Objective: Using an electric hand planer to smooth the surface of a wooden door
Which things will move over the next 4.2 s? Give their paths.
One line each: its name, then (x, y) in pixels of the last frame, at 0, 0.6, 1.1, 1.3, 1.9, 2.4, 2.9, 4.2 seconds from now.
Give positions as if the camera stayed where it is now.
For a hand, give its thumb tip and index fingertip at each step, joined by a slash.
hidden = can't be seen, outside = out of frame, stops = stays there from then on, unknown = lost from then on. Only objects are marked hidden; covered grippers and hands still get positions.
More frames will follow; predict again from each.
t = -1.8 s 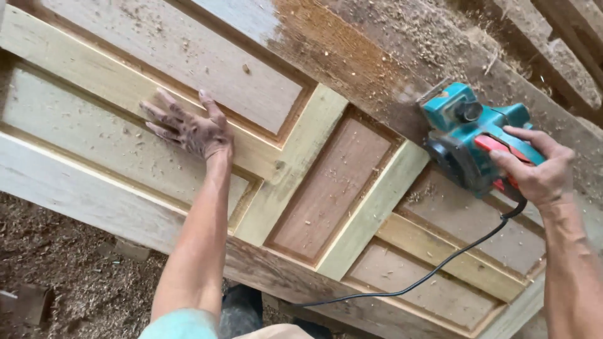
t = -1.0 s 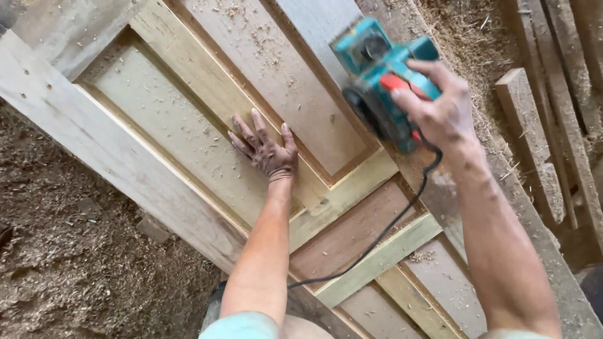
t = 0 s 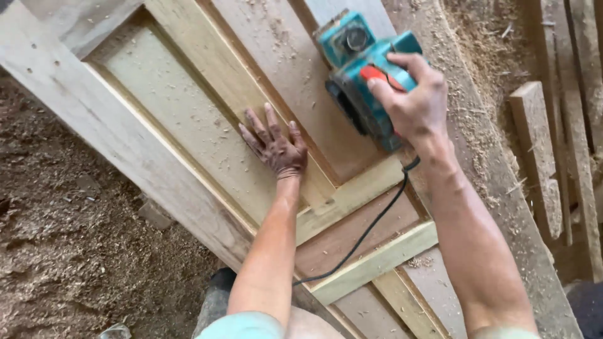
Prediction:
teal electric hand planer with cord: (370, 80) (469, 202) (428, 106) (377, 19) (442, 153) outside outside outside
left hand: (290, 122)/(266, 105) (292, 123)/(268, 105) (290, 123)/(267, 104) (292, 123)/(268, 104) (294, 127)/(267, 109) (204, 18)/outside (199, 6)/outside (198, 3)/outside
right hand: (374, 82)/(386, 60) (486, 220)/(499, 204) (441, 112)/(452, 94) outside (459, 171)/(473, 152) outside outside outside

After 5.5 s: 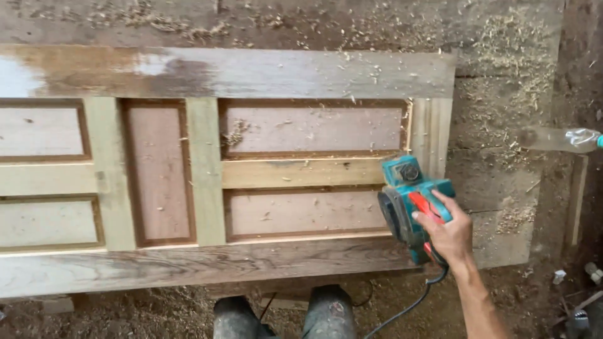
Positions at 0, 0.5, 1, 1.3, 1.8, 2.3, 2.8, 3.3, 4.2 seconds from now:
teal electric hand planer with cord: (415, 205) (484, 116) (383, 91) (296, 85) (304, 91) (480, 201) (448, 251) (460, 123) (452, 228)
right hand: (415, 216)/(434, 193) (497, 111)/(500, 99) (394, 100)/(391, 83) (296, 94)/(293, 76) (304, 108)/(301, 87) (487, 215)/(503, 201) (450, 271)/(463, 261) (467, 122)/(483, 110) (450, 245)/(466, 235)

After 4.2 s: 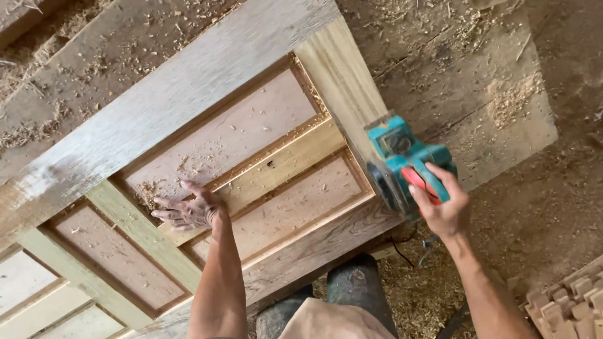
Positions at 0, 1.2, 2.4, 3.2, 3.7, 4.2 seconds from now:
teal electric hand planer with cord: (407, 168) (396, 199) outside (65, 165) (295, 24) (176, 95)
left hand: (184, 181)/(155, 197) (178, 179)/(150, 202) (181, 183)/(152, 202) (176, 193)/(154, 202) stops
right hand: (410, 189)/(426, 168) (407, 222)/(421, 202) outside (81, 179)/(62, 156) (317, 27)/outside (197, 102)/(176, 82)

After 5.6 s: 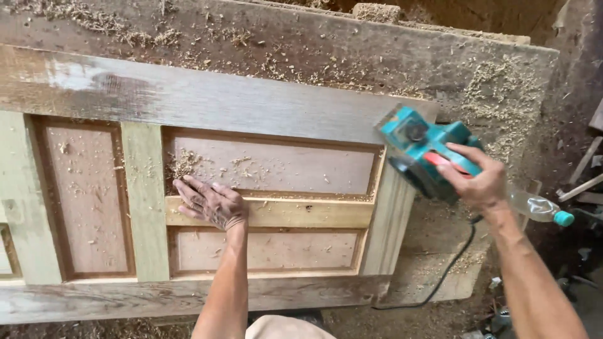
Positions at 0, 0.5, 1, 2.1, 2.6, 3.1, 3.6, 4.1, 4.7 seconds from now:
teal electric hand planer with cord: (430, 154) (378, 122) (131, 99) (404, 121) (151, 109) outside outside outside outside
left hand: (214, 183)/(185, 177) (214, 183)/(183, 179) (220, 182)/(184, 176) (212, 183)/(181, 178) (250, 218)/(238, 184) outside outside outside outside
right hand: (441, 165)/(449, 145) (389, 142)/(389, 120) (128, 105)/(130, 77) (423, 138)/(427, 115) (154, 113)/(156, 85) outside outside outside outside

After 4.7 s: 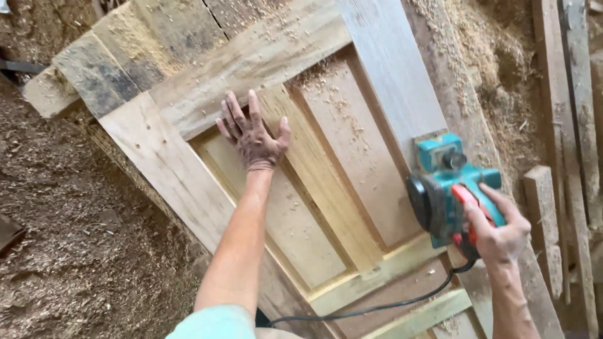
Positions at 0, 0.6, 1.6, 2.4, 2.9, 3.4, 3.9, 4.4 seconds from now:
teal electric hand planer with cord: (450, 191) (418, 119) (269, 295) (98, 163) (190, 77) outside (113, 126) outside
left hand: (284, 118)/(250, 92) (235, 70)/(199, 43) (239, 72)/(200, 39) outside outside outside outside outside
right hand: (471, 205)/(483, 186) (437, 127)/(445, 105) (263, 302)/(300, 299) (76, 179)/(122, 187) (172, 90)/(211, 101) outside (68, 139)/(119, 151) outside/(268, 9)

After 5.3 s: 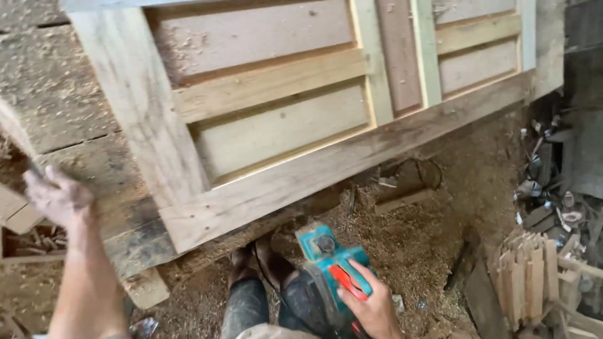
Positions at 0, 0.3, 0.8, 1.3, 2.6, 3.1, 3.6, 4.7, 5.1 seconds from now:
teal electric hand planer with cord: (334, 273) (410, 289) (417, 159) (409, 77) (400, 255) (364, 305) outside (266, 319) (299, 283)
wooden panel door: (367, 61) (367, 61) (367, 61) (367, 61) (367, 61) (322, 93) (377, 108) (275, 191) (275, 191)
left hand: (49, 169)/(26, 172) (220, 149)/(184, 133) (274, 56)/(249, 57) (277, 57)/(254, 52) (233, 124)/(180, 104) (250, 196)/(234, 182) (296, 257)/(282, 241) outside/(136, 332) (209, 335)/(225, 294)
right hand: (340, 291)/(349, 261) (418, 291)/(430, 276) (421, 171)/(430, 156) (408, 89)/(418, 71) (410, 251)/(424, 239) (373, 313)/(383, 294) outside/(400, 331) (259, 329)/(285, 321) (299, 290)/(323, 286)

